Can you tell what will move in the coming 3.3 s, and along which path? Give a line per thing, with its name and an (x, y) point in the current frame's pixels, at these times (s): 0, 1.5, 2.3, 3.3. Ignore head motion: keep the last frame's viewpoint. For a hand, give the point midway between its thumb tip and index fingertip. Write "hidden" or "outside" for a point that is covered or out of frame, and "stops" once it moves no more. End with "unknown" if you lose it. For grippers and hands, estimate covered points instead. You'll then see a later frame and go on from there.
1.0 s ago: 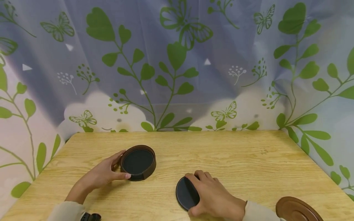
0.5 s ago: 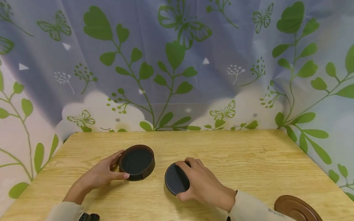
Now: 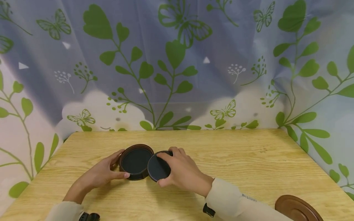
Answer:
round black coaster: (162, 167) (135, 159) stops
right hand: (158, 165) (133, 155) (133, 152) (137, 151)

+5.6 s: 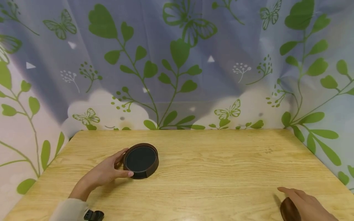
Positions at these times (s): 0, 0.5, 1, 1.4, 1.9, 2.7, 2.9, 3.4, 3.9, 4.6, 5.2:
round brown wooden coaster: (304, 214) (288, 206) (273, 197) (260, 190) (212, 171) (154, 159) (147, 158) (140, 157) stops

